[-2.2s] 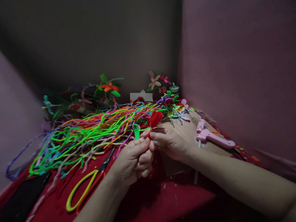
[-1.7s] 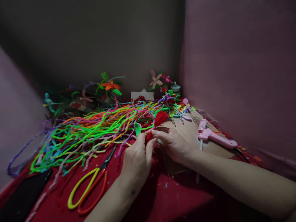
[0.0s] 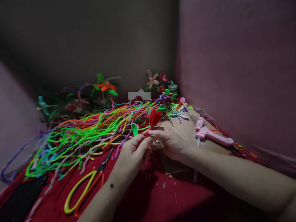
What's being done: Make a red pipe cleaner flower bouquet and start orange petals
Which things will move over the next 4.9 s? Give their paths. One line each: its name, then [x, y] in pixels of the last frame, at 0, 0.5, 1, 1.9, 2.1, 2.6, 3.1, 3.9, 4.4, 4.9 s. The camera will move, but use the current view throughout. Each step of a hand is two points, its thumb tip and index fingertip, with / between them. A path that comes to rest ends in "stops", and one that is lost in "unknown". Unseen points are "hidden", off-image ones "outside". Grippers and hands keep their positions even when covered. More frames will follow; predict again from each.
left hand: [153, 139]/[151, 146] [152, 139]/[151, 144] [153, 137]/[149, 145] [153, 141]/[155, 146] [148, 143]/[150, 145] [154, 138]/[151, 146] [150, 138]/[150, 147] [155, 144]/[150, 148] [151, 137]/[151, 144] [153, 138]/[151, 146]
right hand: [149, 134]/[147, 135] [155, 124]/[148, 136] [151, 128]/[148, 138] [149, 134]/[146, 137] [149, 135]/[146, 136] [150, 137]/[143, 137] [151, 134]/[142, 135] stops

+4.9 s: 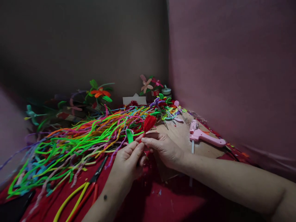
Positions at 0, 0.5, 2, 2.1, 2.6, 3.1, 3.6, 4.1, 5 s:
red pipe cleaner flower: [148, 126] [152, 126] [154, 120] [154, 120] [153, 121] [152, 122] [152, 122] [149, 126] [145, 127]
left hand: [147, 144]/[146, 152] [142, 147]/[145, 140] [151, 145]/[144, 152] [151, 145]/[144, 152] [150, 145]/[144, 154] [150, 145]/[145, 153] [142, 141]/[145, 144] [144, 143]/[145, 151] [143, 143]/[144, 146]
right hand: [143, 140]/[140, 142] [142, 140]/[140, 139] [147, 133]/[144, 136] [147, 133]/[143, 136] [146, 134]/[146, 139] [146, 137]/[146, 139] [146, 134]/[145, 138] [142, 140]/[141, 141] [142, 140]/[141, 139]

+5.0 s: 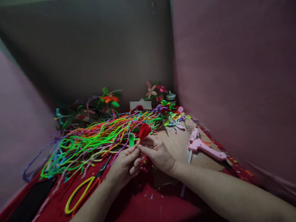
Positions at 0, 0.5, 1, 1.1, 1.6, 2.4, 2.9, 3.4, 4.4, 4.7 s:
left hand: [140, 149]/[141, 151] [142, 150]/[143, 149] [141, 151]/[141, 156] [141, 150]/[141, 153] [137, 154]/[138, 160] [137, 149]/[139, 152] [138, 153]/[141, 157] [137, 147]/[136, 155] [134, 154]/[137, 161] [138, 156]/[137, 163]
right hand: [139, 146]/[138, 145] [139, 146]/[139, 146] [137, 150]/[138, 149] [138, 151]/[137, 149] [138, 152]/[132, 149] [133, 141]/[133, 144] [137, 141]/[138, 147] [136, 144]/[133, 146] [134, 154]/[130, 149] [135, 153]/[134, 150]

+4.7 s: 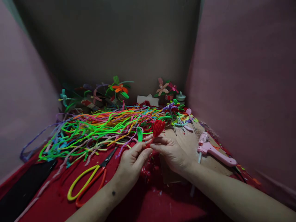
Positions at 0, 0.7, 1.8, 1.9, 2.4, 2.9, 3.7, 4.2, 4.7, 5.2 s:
yellow and orange handled scissors: [93, 176] [93, 176] [121, 162] [123, 160] [141, 154] [143, 155] [144, 156] [145, 156] [148, 157] [138, 151]

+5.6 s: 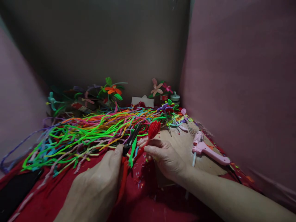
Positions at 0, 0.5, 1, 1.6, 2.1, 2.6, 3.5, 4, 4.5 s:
yellow and orange handled scissors: [124, 160] [120, 164] [131, 164] [116, 163] hidden hidden [94, 172] stops
left hand: [106, 167]/[121, 148] [103, 171]/[117, 154] [113, 170]/[127, 152] [102, 168]/[113, 150] unknown

